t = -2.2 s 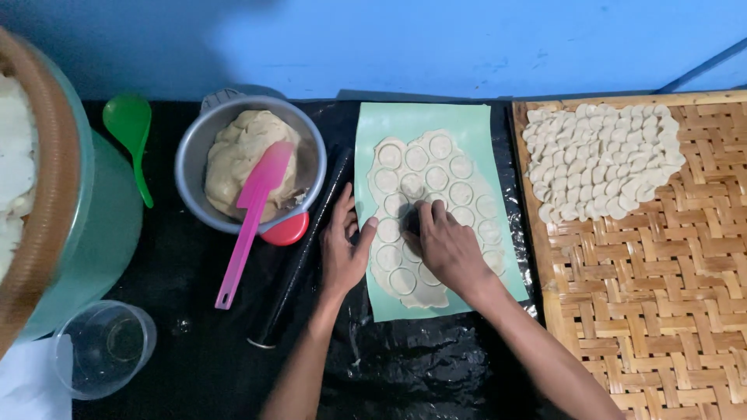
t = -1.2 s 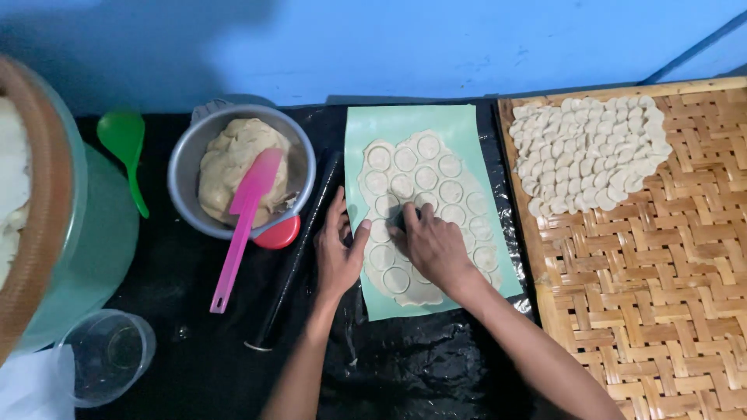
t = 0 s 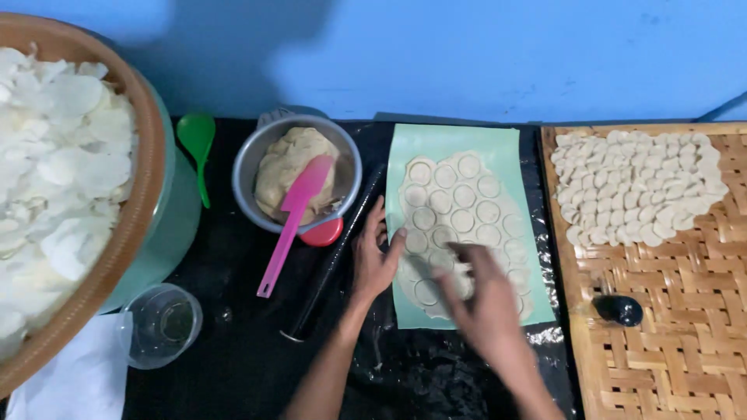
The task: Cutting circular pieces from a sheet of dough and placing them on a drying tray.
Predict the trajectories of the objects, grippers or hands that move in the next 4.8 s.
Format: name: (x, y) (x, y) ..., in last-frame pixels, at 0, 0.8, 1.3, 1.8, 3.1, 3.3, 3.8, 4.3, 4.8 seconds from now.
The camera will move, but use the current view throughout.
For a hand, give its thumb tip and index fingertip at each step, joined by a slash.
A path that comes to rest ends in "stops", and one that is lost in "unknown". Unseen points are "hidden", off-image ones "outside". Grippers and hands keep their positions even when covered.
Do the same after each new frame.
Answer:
pink spatula: (296, 210) (345, 221) (511, 238) (537, 264) (529, 260) (526, 258) (519, 263) (536, 269) (630, 286)
round dough piece: (463, 220) (463, 220) (463, 220) (463, 220) (463, 220) (463, 220) (476, 232) (500, 229) (592, 245)
left hand: (403, 233)/(380, 198) (403, 233)/(382, 202) (393, 212)/(404, 209) (399, 211)/(408, 207) (399, 214)/(408, 209) stops
right hand: (436, 271)/(449, 242) (357, 275)/(365, 227) (538, 291)/(521, 289) (554, 309)/(557, 282) (557, 300)/(552, 274) (556, 303)/(551, 273) (552, 305)/(549, 283) (574, 321)/(562, 301) (661, 341)/(662, 325)

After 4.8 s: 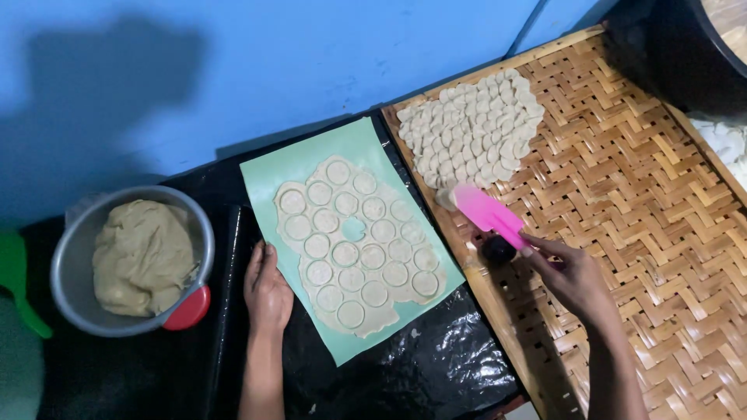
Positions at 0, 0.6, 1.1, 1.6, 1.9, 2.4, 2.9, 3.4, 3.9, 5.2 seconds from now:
pink spatula: (495, 218) (506, 218) (490, 211) (423, 118) (350, 108) (392, 134) (394, 235) (401, 225) (404, 227) (503, 220)
small black round cutter: (498, 249) (498, 249) (492, 249) (432, 161) (382, 121) hidden hidden hidden hidden hidden
green mat with dough sheet: (353, 236) (353, 236) (353, 236) (347, 243) (349, 244) (349, 239) (358, 243) (358, 244) (359, 246) (363, 247)
round dough piece: (347, 203) (347, 203) (347, 203) (347, 203) (347, 203) (347, 203) (347, 203) (347, 203) (347, 203) (475, 188)
left hand: (269, 247)/(278, 230) (267, 248)/(278, 230) (264, 251)/(274, 235) (263, 256)/(270, 244) (264, 260)/(272, 247) (261, 253)/(269, 240) (263, 237)/(282, 217) stops
right hand: (527, 256)/(525, 240) (530, 250)/(534, 230) (484, 261)/(513, 248) (426, 173)/(447, 156) (376, 152)/(390, 120) (405, 171)/(424, 157) (424, 271)/(423, 250) (428, 266)/(427, 243) (430, 265)/(428, 242) (519, 257)/(522, 249)

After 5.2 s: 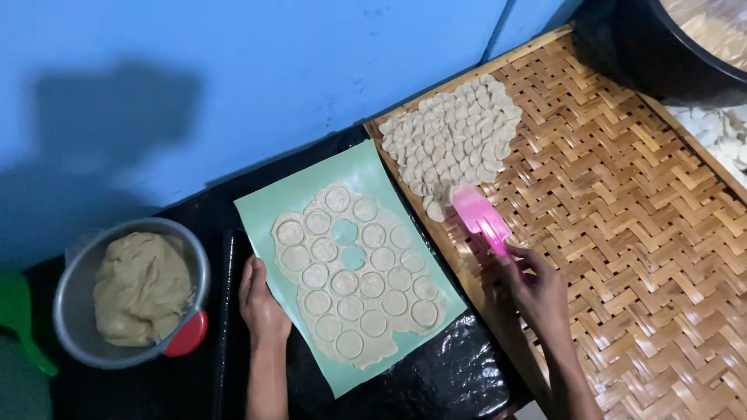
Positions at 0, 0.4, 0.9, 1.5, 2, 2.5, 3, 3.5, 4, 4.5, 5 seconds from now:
pink spatula: (486, 223) (487, 230) (485, 227) (420, 244) (421, 246) (416, 250) (438, 238) (491, 225) (499, 229) (444, 242) (430, 241)
green mat with dough sheet: (351, 262) (350, 262) (351, 261) (350, 264) (350, 265) (351, 265) (352, 263) (362, 272) (365, 275) stops
round dough piece: (455, 194) (443, 206) stops
round dough piece: (373, 236) (373, 236) (373, 236) (373, 236) (373, 236) (373, 236) (394, 220) (465, 196) (452, 201) stops
left hand: (255, 260)/(268, 245) (253, 262)/(265, 246) (253, 263)/(264, 249) (255, 265)/(268, 250) (256, 265)/(267, 251) (256, 266)/(268, 252) (255, 264)/(267, 251) (268, 263)/(278, 251) stops
right hand: (504, 259)/(507, 250) (506, 264)/(509, 255) (501, 266)/(509, 250) (442, 277)/(445, 258) (446, 280)/(448, 261) (441, 280)/(444, 264) (468, 281)/(465, 269) (511, 265)/(513, 254) (513, 266)/(521, 253) (467, 280)/(470, 262) (451, 276)/(456, 261)

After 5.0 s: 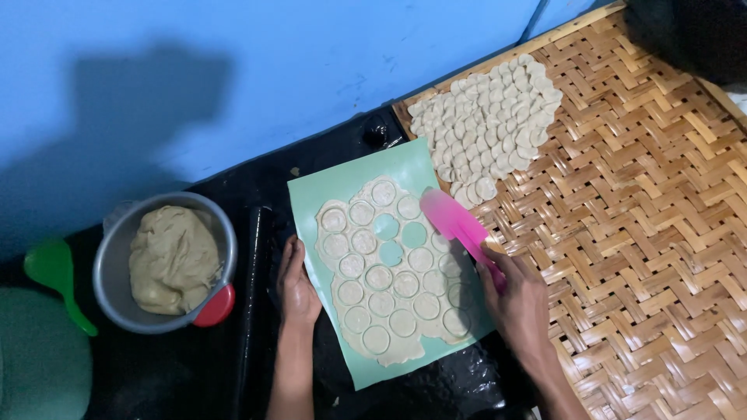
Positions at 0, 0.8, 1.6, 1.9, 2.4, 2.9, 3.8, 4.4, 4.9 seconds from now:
pink spatula: (461, 229) (451, 229) (537, 211) (531, 212) (549, 217) (480, 234) (427, 210) (414, 208) (408, 209)
green mat with dough sheet: (392, 260) (392, 261) (391, 259) (391, 259) (391, 260) (392, 260) (372, 254) stops
round dough piece: (409, 207) (410, 206) (511, 176) (503, 178) (500, 186) stops
left hand: (296, 245)/(306, 234) (296, 245)/(307, 234) (295, 244)/(302, 232) (296, 243)/(304, 233) (295, 243)/(303, 231) (297, 244)/(305, 234) (277, 243)/(286, 231) stops
right hand: (481, 267)/(487, 251) (475, 266)/(476, 251) (551, 252)/(554, 242) (549, 251)/(553, 241) (557, 254)/(567, 242) (508, 272)/(510, 254) (453, 247)/(452, 228) (440, 242)/(440, 225) (437, 243)/(439, 231)

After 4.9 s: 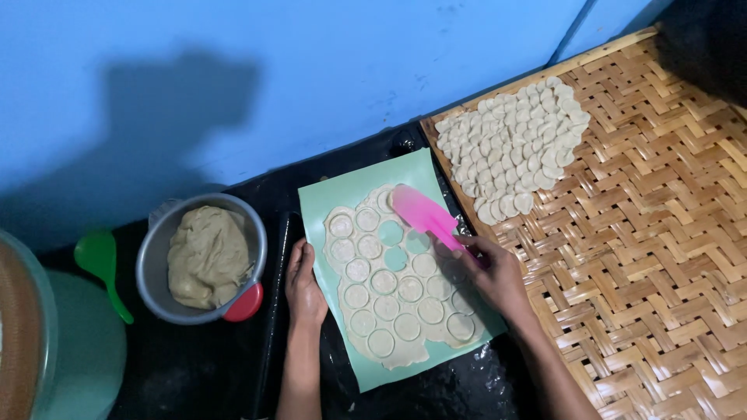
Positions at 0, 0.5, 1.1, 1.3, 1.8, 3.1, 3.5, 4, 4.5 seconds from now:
pink spatula: (431, 219) (462, 219) (569, 221) (572, 224) (592, 232) (425, 242) (422, 246) (423, 242) (417, 238)
round dough piece: (389, 199) (425, 193) (550, 184) (548, 186) (537, 193) stops
right hand: (458, 254)/(460, 242) (489, 262)/(486, 250) (584, 263)/(589, 254) (584, 264)/(592, 256) (596, 271)/(608, 258) (453, 280)/(451, 259) (447, 284)/(446, 263) (449, 279)/(449, 261) (441, 269)/(443, 253)

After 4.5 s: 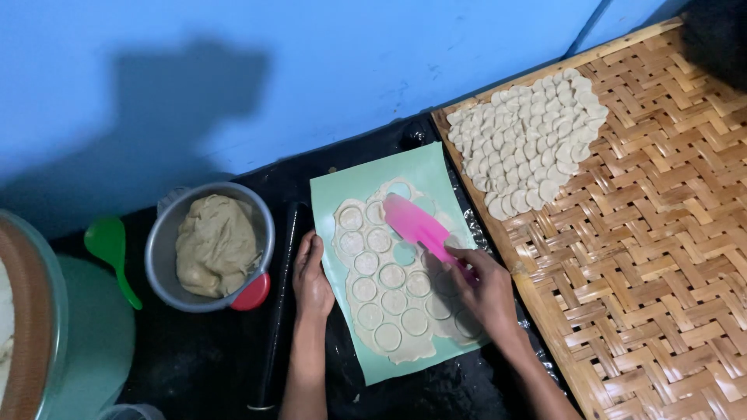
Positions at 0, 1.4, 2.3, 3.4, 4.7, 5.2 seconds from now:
pink spatula: (425, 232) (595, 221) (506, 220) (428, 250) (440, 246) (435, 249)
round dough piece: (377, 212) (567, 180) hidden (562, 188) stops
left hand: (315, 240)/(325, 229) (312, 237)/(319, 225) (315, 237)/(326, 224) (317, 239)/(328, 223) (327, 223)/(341, 209) (328, 225)/(341, 210)
right hand: (449, 264)/(451, 248) (605, 261)/(613, 255) (530, 266)/(536, 249) (459, 294)/(457, 271) (469, 290)/(469, 270) (463, 284)/(468, 270)

